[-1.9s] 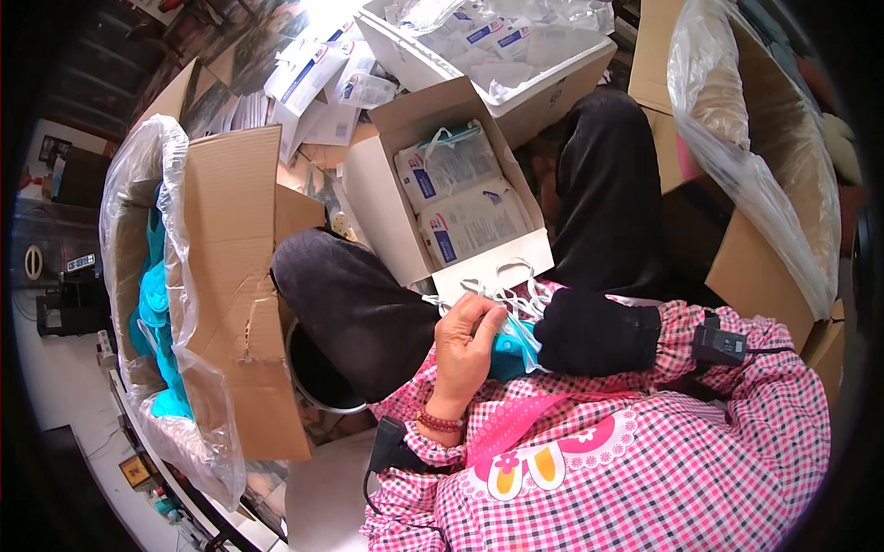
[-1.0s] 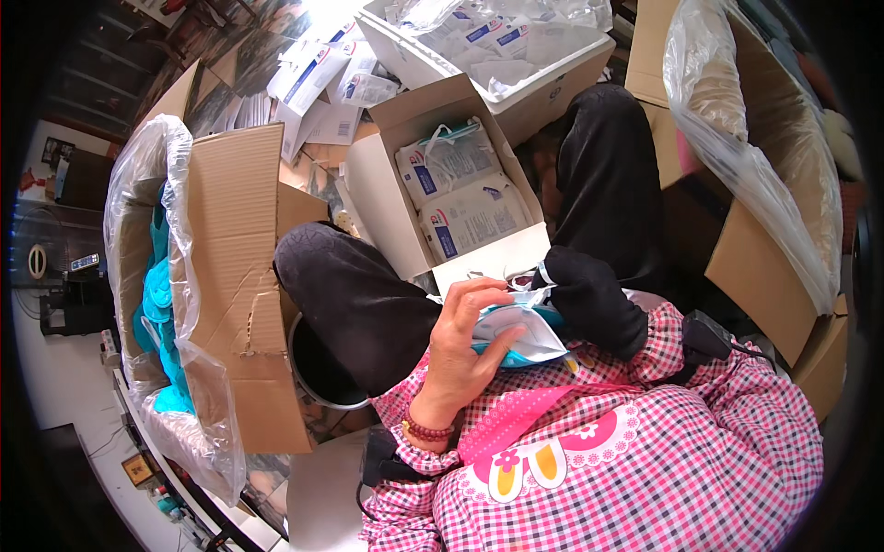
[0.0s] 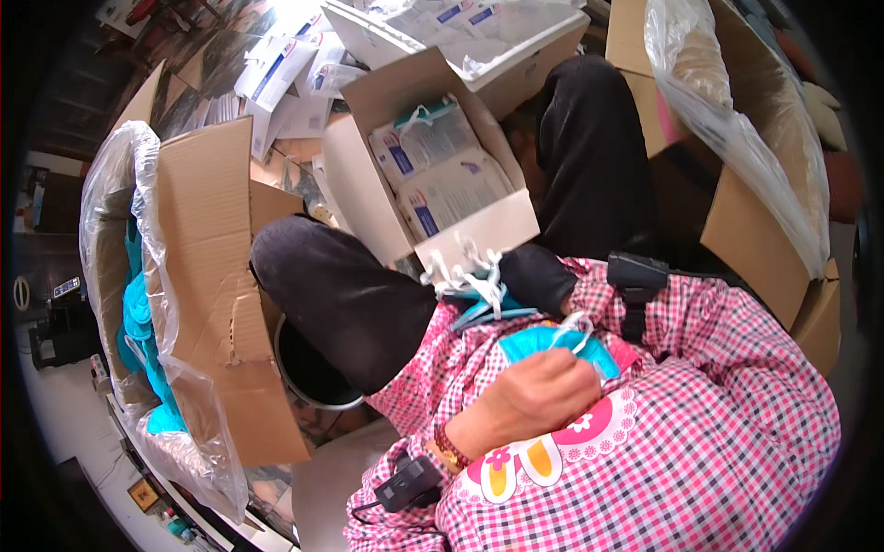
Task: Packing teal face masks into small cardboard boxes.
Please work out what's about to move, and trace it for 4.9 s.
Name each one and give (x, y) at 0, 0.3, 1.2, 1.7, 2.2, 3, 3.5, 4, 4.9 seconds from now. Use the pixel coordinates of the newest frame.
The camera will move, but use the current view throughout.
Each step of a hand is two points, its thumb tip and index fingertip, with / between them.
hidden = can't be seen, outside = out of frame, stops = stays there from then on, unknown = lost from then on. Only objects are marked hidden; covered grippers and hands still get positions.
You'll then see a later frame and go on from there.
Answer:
stack of teal face masks: (552, 348) (506, 333) (534, 343) (511, 327) (508, 335) (393, 321) (409, 327) (488, 340) (478, 338)
bundle of white mask straps: (467, 273) (469, 261) (488, 261) (493, 274) (476, 271) (654, 177) (734, 84) hidden hidden
bundle of white mask straps: hidden hidden hidden hidden hidden (401, 240) (404, 240) (432, 253) (486, 286)
left hand: (579, 395)/(582, 385) (498, 322)/(485, 308) (524, 351)/(510, 342) (486, 300)/(476, 262) (483, 303)/(472, 304) (318, 281)/(360, 298) (334, 264)/(384, 289) (416, 274)/(472, 303) (469, 344)/(440, 299)
right hand: (501, 275)/(500, 271) (509, 265)/(495, 260) (508, 254)/(502, 244) (511, 270)/(491, 261) (495, 280)/(477, 274) (706, 133)/(696, 137) (770, 86)/(761, 63) (664, 234)/(645, 196) (509, 361)/(466, 290)

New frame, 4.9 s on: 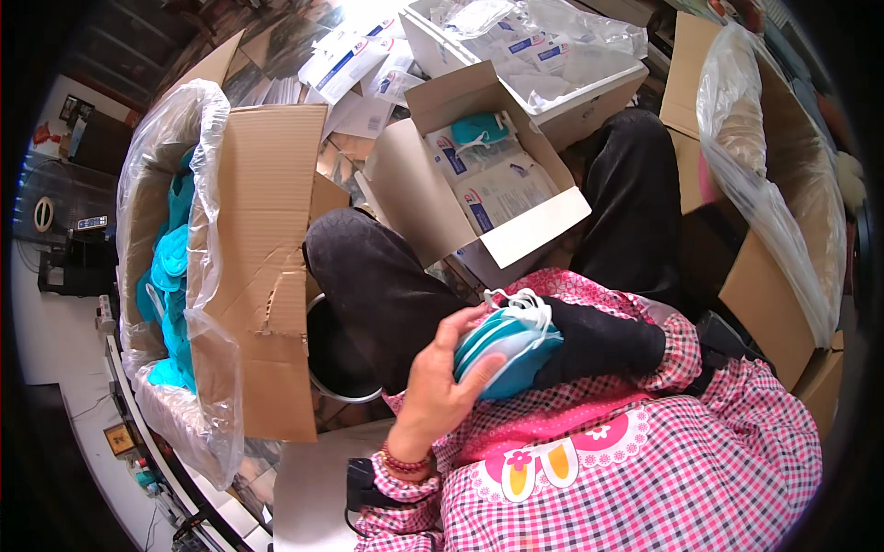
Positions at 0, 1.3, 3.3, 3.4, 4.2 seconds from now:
stack of teal face masks: (507, 353) (518, 360) (502, 357) (501, 358) (492, 334)
bundle of white mask straps: (522, 306) (515, 306) (504, 295) (505, 296) (487, 275)
left hand: (499, 357)/(478, 312) (489, 325)/(490, 311) (490, 283)/(478, 305) (494, 284)/(478, 306) (454, 260)/(470, 264)
right hand: (531, 379)/(503, 308) (541, 314)/(514, 277) (525, 324)/(511, 315) (527, 322)/(513, 315) (502, 269)/(502, 270)

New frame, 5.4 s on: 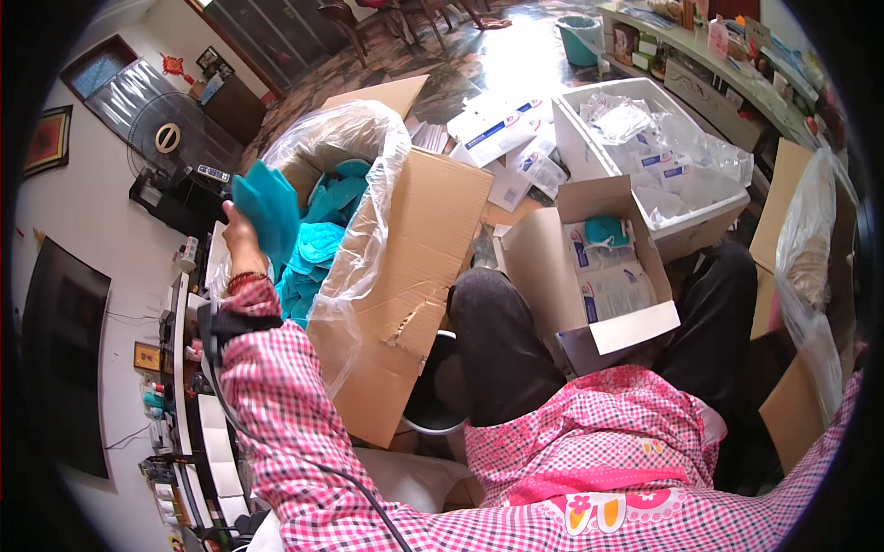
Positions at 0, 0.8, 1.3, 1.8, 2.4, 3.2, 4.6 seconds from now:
small white cardboard box: (594, 272) (594, 272) (601, 267) (593, 291) (590, 290) (594, 286) (593, 282)
single teal face mask: (605, 232) (605, 232) (605, 232) (604, 247) (601, 261) (611, 251) (611, 251)
left hand: (227, 199)/(251, 208) (556, 216)/(554, 202) (590, 308)/(593, 301) (583, 328)/(575, 321) (586, 318)/(579, 312) (593, 320)/(592, 308) (592, 334)/(588, 322)

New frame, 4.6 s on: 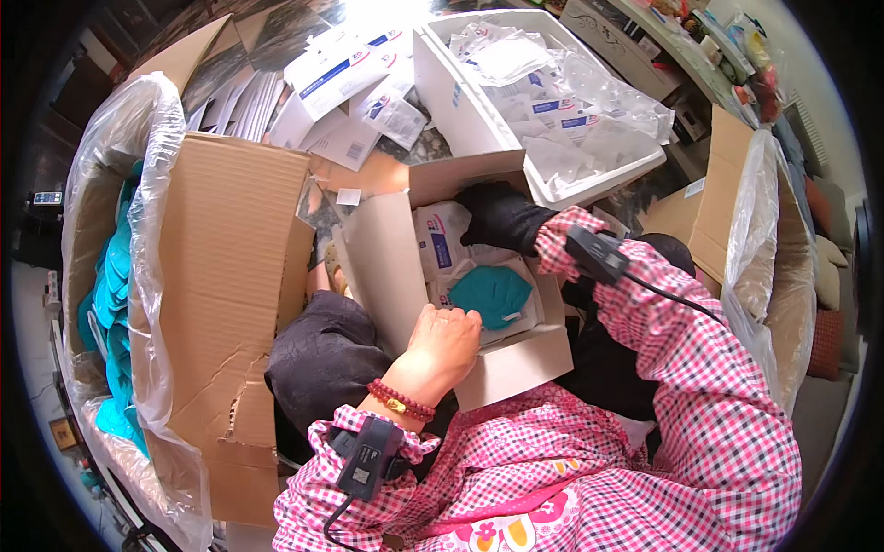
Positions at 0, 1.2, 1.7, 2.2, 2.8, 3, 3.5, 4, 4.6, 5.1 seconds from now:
white printed mask pouch: (456, 237) (497, 289) (525, 326) (480, 323) (558, 309) (548, 290) (528, 309) (530, 259) (519, 286) (635, 110)
left hand: (471, 344)/(462, 329) (465, 253)/(456, 239) (470, 250)/(458, 258) (432, 236)/(418, 246) (464, 265)/(469, 251) (460, 262)/(463, 241) (491, 286)/(486, 261) (467, 250)/(475, 229) (448, 246)/(478, 236) (458, 270)/(445, 245)
right hand: (466, 237)/(459, 206) (479, 274)/(476, 245) (474, 277)/(464, 261) (484, 341)/(492, 336) (522, 238)/(536, 229) (512, 236)/(529, 227) (505, 247)/(504, 238) (573, 181)/(555, 173) (561, 196)/(550, 190) (650, 111)/(653, 102)

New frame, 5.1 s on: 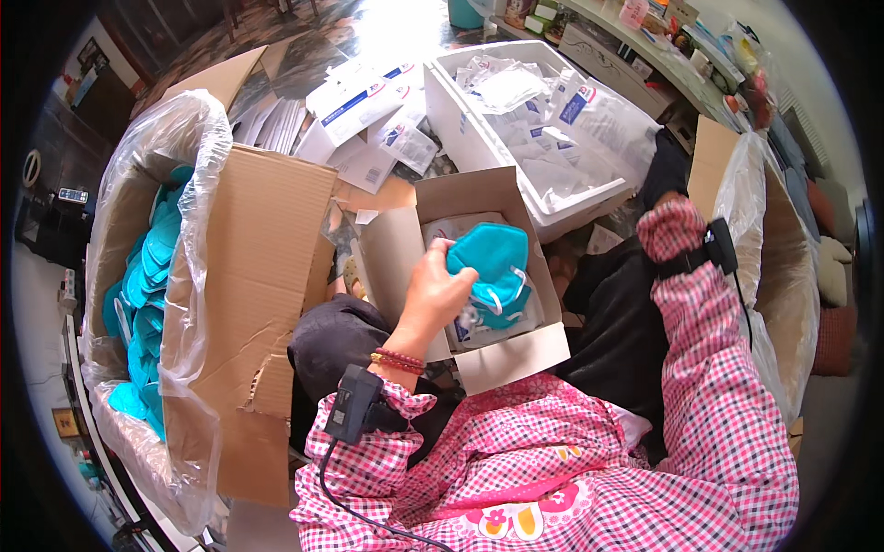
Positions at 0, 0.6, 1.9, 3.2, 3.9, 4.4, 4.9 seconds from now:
white printed mask pouch: (604, 121) (556, 161) stops
teal face mask with white straps: (490, 265) (486, 315) stops
white printed mask pouch: hidden (450, 248) (487, 268) (466, 306) (525, 284) (522, 299) (516, 296)
left hand: (463, 271)/(452, 251) (478, 327)/(470, 308) (471, 248)/(461, 245) (430, 238)/(422, 243) (484, 247)/(489, 242) (500, 279)/(499, 255) (486, 269)/(482, 259)
right hand: (629, 125)/(633, 116) (468, 241)/(460, 219) (491, 254)/(483, 219) (495, 330)/(509, 321) (516, 234)/(521, 225) (495, 244)/(503, 235) (491, 240)/(501, 232)

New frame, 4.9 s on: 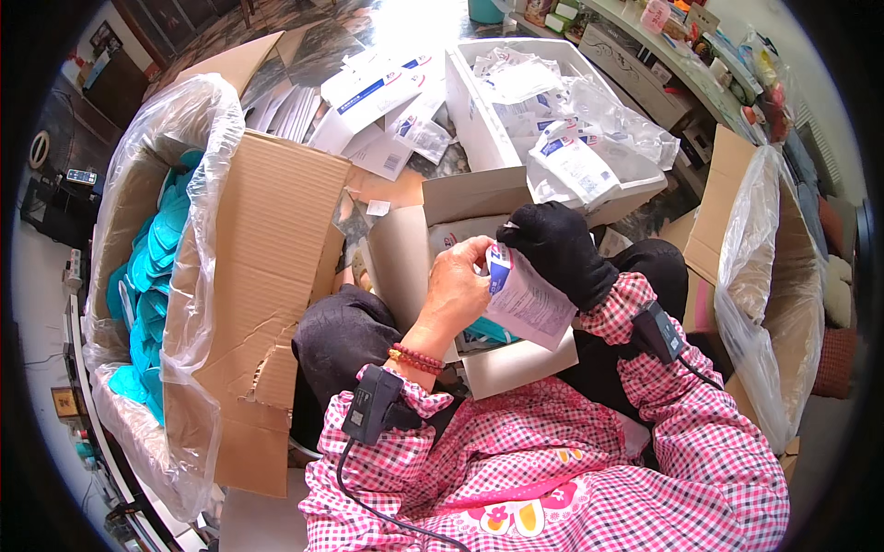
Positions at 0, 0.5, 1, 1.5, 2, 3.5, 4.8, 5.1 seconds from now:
white printed mask pouch: (528, 297) (501, 223) (495, 228) (491, 214) (652, 104) hidden hidden hidden
white printed mask pouch: hidden (501, 251) (496, 249) (500, 259) (509, 251) (596, 134) (568, 171) (568, 171)
pair of teal face masks: hidden hidden hidden hidden (490, 215) (505, 271) (499, 309) (499, 309)
white printed mask pouch: hidden hidden hidden hidden hidden (459, 236) (477, 234) (507, 246)
left hand: (500, 267)/(496, 257) (465, 228)/(470, 214) (446, 221)/(460, 206) (461, 238)/(459, 222) (467, 239)/(461, 226) (470, 267)/(462, 238) (455, 234)/(432, 216) (484, 239)/(469, 234)
right hand: (507, 239)/(517, 231) (534, 203)/(541, 185) (568, 194)/(558, 185) (548, 214)/(553, 209) (674, 133)/(669, 140) (632, 138)/(633, 133) (507, 223)/(501, 206) (528, 239)/(525, 223)

